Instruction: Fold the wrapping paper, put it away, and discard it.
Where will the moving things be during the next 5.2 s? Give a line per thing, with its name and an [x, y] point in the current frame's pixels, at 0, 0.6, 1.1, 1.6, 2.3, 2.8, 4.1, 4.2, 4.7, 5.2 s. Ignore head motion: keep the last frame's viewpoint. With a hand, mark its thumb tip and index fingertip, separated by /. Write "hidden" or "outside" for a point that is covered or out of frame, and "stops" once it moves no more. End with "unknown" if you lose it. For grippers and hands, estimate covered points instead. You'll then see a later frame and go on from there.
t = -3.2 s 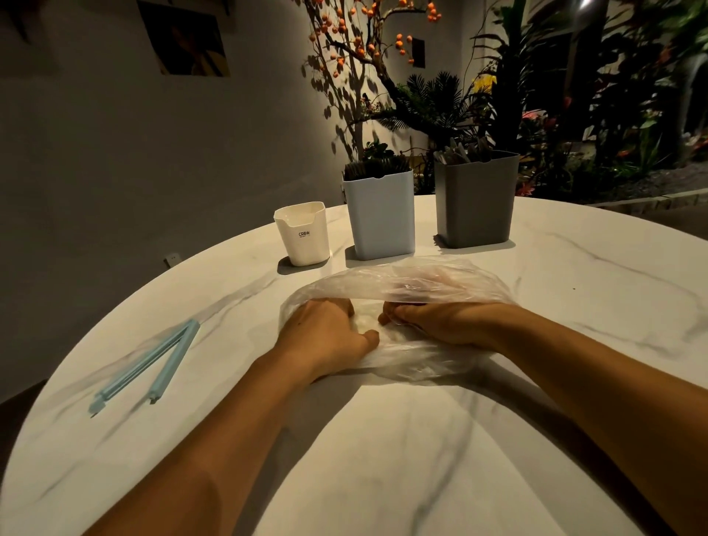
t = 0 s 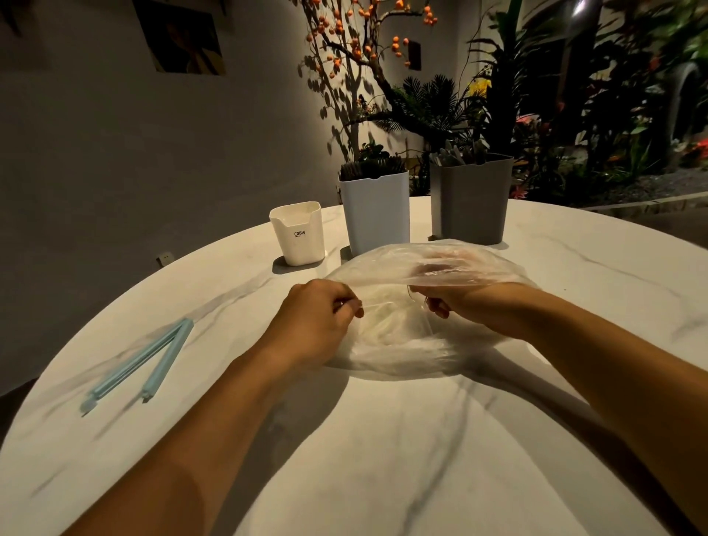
translucent plastic bag: [426, 312] [429, 305] [435, 302] [426, 299] [419, 317] [419, 331] stops
clear plastic spoons: [421, 309] [406, 309] [392, 308] [390, 307] [377, 322] [354, 354] [280, 162] [276, 158] [282, 167] hidden
left hand: [357, 297]/[366, 310] [399, 324]/[395, 324] [394, 312]/[390, 313] [396, 294]/[393, 293] [382, 307]/[380, 315] [353, 327]/[352, 324] [278, 141]/[276, 143] [274, 138]/[273, 140] [265, 165]/[277, 146] [283, 215]/[292, 207]

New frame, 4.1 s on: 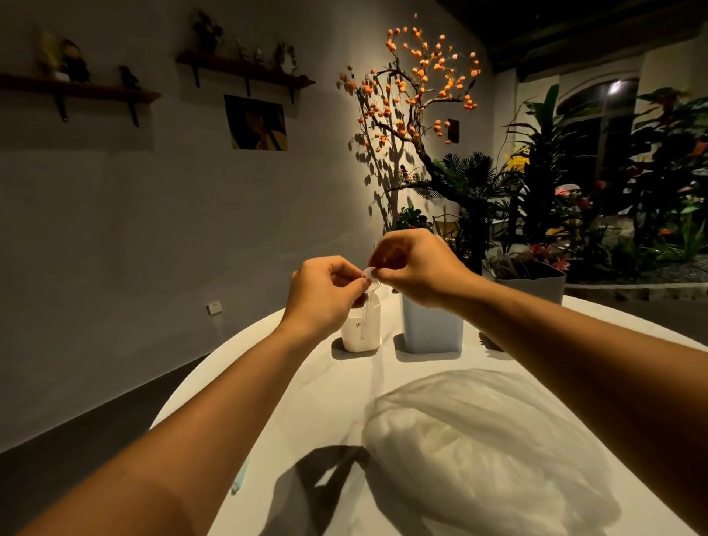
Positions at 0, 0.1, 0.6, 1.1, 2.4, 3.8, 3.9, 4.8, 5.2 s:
translucent plastic bag: [487, 453] [487, 453] [487, 453] [487, 453] [487, 451] [443, 442] [445, 440] [449, 424] [460, 409]
clear plastic spoons: [367, 294] [362, 286] [353, 273] hidden hidden hidden hidden hidden hidden
left hand: [367, 276]/[365, 277] [361, 270]/[359, 270] [340, 271]/[350, 255] [346, 308]/[353, 299] [458, 429]/[447, 385] [435, 425]/[447, 419] [434, 431]/[448, 435] [453, 435]/[459, 443] [467, 444]/[461, 445]
right hand: [369, 272]/[368, 266] [364, 266]/[362, 260] [358, 261]/[355, 255] [355, 302]/[353, 301] [456, 406]/[452, 372] [463, 455]/[448, 409] [468, 441]/[457, 394] [460, 439]/[450, 422] [463, 439]/[448, 420]

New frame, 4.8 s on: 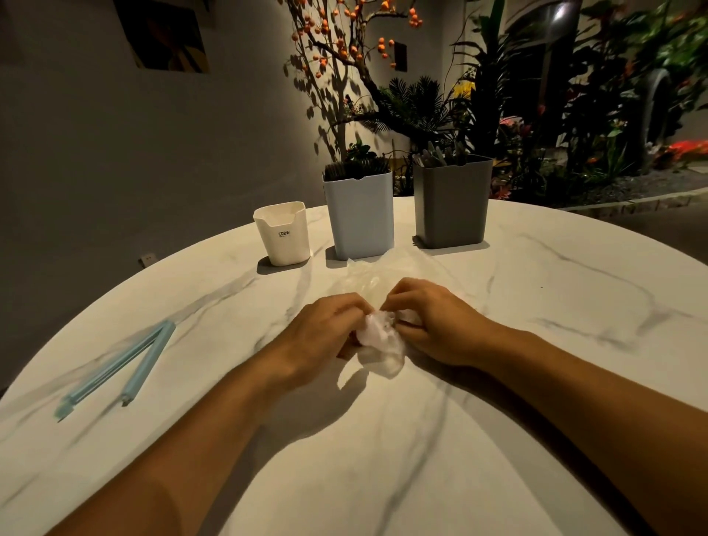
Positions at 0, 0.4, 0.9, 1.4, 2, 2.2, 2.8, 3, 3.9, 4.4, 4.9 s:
translucent plastic bag: [379, 318] [391, 303] [375, 303] [374, 306] [369, 316] [365, 316] [382, 319] [373, 300] [318, 282] [174, 300] [112, 358]
left hand: [369, 312]/[379, 323] [387, 322]/[382, 324] [367, 308]/[360, 302] [363, 300]/[352, 299] [362, 302]/[335, 279] [361, 292]/[343, 277] [375, 338]/[372, 312] [365, 294]/[348, 277] [340, 260]/[330, 275] [170, 280]/[172, 298] [92, 321]/[109, 351]
right hand: [382, 321]/[373, 309] [384, 320]/[371, 305] [375, 325]/[367, 313] [365, 326]/[362, 300] [373, 334]/[370, 313] [380, 314]/[379, 315] [379, 341]/[366, 277] [371, 320]/[369, 274] [347, 311]/[334, 293] [224, 339]/[217, 305] [140, 359]/[160, 329]

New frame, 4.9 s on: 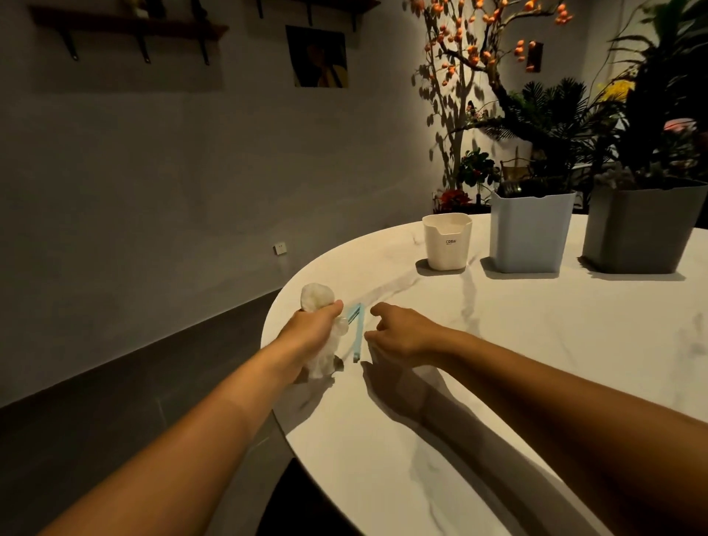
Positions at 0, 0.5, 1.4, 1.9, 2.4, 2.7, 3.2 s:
translucent plastic bag: [321, 326] [332, 324] [478, 293] outside outside outside outside
light blue sealing clip: [356, 328] [367, 333] [520, 295] outside outside hidden hidden
left hand: [337, 296]/[334, 320] [350, 310]/[355, 329] [494, 264]/[475, 261] outside outside unknown
right hand: [364, 330]/[369, 311] [367, 339]/[380, 328] [496, 271]/[488, 283] outside outside unknown

